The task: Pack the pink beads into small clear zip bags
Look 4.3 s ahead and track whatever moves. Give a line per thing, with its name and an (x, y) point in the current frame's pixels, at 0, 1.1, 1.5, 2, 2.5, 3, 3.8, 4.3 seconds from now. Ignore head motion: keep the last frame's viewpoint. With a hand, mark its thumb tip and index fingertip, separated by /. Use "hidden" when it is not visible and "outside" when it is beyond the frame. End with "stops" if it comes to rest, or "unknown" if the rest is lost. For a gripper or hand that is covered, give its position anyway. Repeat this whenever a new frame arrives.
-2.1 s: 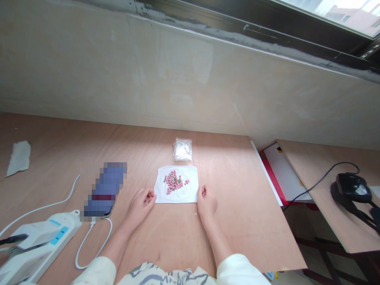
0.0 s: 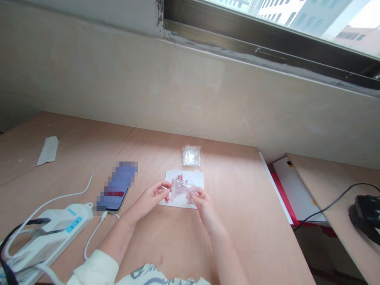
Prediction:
small clear zip bag: (182, 191) (162, 200) (163, 194) (168, 191) (170, 190) stops
left hand: (171, 189)/(174, 186) (163, 193)/(160, 201) (158, 195)/(171, 181) (170, 200)/(173, 183) (174, 198)/(174, 183) (176, 196)/(175, 181) stops
right hand: (192, 192)/(190, 193) (167, 194)/(168, 200) (168, 195)/(170, 197) (188, 186)/(187, 186) (196, 185)/(194, 186) (195, 189)/(194, 190) (193, 185)/(193, 187) (193, 189)/(190, 188)

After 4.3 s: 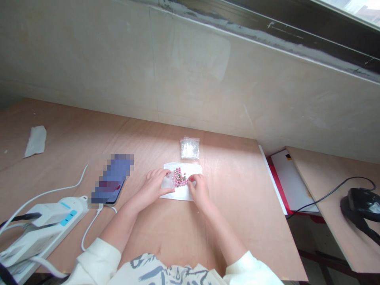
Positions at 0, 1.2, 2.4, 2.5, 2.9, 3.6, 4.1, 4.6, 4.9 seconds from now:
small clear zip bag: (169, 182) (167, 182) (167, 180) (167, 181) (167, 182) (168, 184) (173, 188) stops
left hand: (174, 189)/(171, 174) (173, 188)/(170, 175) (173, 187)/(170, 173) (174, 187)/(170, 173) (173, 187)/(170, 174) (175, 191)/(172, 176) (170, 181)/(172, 178) (169, 179)/(170, 183) (169, 178)/(169, 184)
right hand: (190, 182)/(188, 181) (185, 173)/(184, 176) (184, 180)/(183, 178) (185, 182)/(184, 180) (186, 187)/(185, 187) (182, 181)/(181, 182) (182, 181)/(179, 180) (184, 182)/(186, 183) (184, 180)/(185, 182)

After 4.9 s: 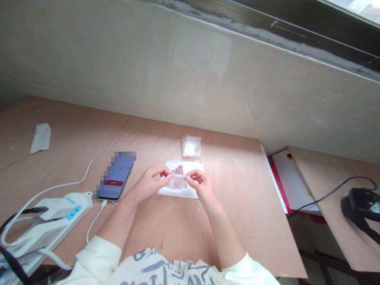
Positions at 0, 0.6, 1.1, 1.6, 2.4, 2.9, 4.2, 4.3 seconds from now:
small clear zip bag: (178, 183) (179, 188) (179, 182) (222, 181) stops
small clear zip bag: hidden hidden hidden (191, 146) (196, 147) (185, 186) (166, 177) (167, 177)
left hand: (172, 175)/(172, 181) (178, 180)/(177, 186) (176, 174)/(175, 181) (158, 170)/(159, 175) (159, 170)/(162, 172) (175, 186)/(177, 187) (172, 185)/(173, 170) (172, 184)/(173, 170)
right hand: (187, 177)/(187, 179) (181, 179)/(182, 181) (183, 178)/(183, 180) (218, 180)/(223, 180) (205, 157)/(201, 154) (196, 182)/(200, 178) (188, 178)/(187, 174) (188, 179)/(186, 176)

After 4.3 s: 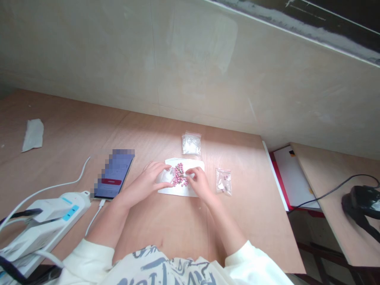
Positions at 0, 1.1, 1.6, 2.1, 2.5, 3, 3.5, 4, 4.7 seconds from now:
small clear zip bag: (166, 177) (169, 178) (169, 179) (171, 179) (169, 179) (169, 180) (170, 180) stops
right hand: (189, 177)/(186, 174) (188, 182)/(187, 183) (186, 180)/(186, 179) (181, 177)/(181, 176) (185, 180)/(185, 180) (185, 185)/(187, 183) (187, 181)/(186, 180) (188, 183)/(186, 184) (183, 180)/(181, 180)

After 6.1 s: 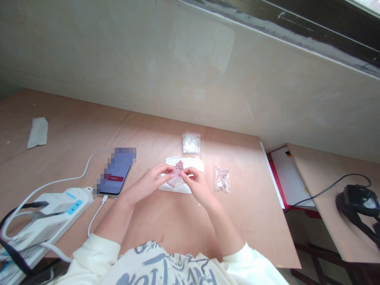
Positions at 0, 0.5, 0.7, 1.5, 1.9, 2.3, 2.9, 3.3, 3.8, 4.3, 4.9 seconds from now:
small clear zip bag: (176, 180) (179, 177) (180, 179) (180, 180) (178, 179) (191, 185) (222, 179) stops
small clear zip bag: hidden hidden hidden hidden hidden hidden (192, 143) (193, 142) (182, 174) (182, 182) (176, 176)
left hand: (175, 176)/(178, 173) (174, 171)/(173, 175) (175, 171)/(174, 175) (181, 175)/(182, 181) (178, 173)/(176, 181) (172, 166)/(175, 167) (163, 173)/(164, 177) (163, 172)/(164, 177) (174, 174)/(173, 180) (182, 184)/(180, 189) (174, 178)/(184, 168)
right hand: (182, 173)/(180, 175) (188, 172)/(188, 176) (189, 172)/(189, 176) (182, 175)/(184, 180) (184, 173)/(185, 181) (196, 175)/(195, 181) (207, 159)/(210, 151) (203, 150)/(199, 147) (200, 176)/(199, 175) (181, 180)/(183, 189) (185, 180)/(184, 187)

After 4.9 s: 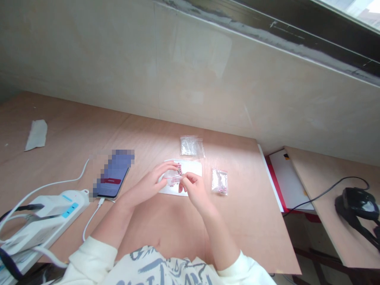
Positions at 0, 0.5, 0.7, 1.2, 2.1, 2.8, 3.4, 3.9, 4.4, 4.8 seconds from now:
small clear zip bag: (172, 178) (165, 171) (165, 172) (165, 173) stops
left hand: (171, 180)/(181, 170) (171, 179)/(171, 165) (170, 180)/(170, 166) (170, 178)/(168, 166) (171, 184)/(169, 171) stops
right hand: (181, 181)/(181, 189) (186, 175)/(183, 171) (186, 175)/(182, 173) (182, 177)/(181, 176) (179, 179)/(178, 179) (178, 176)/(178, 175) (180, 177)/(180, 178) (181, 172)/(181, 174) (179, 178)/(178, 175) (179, 176)/(178, 177)

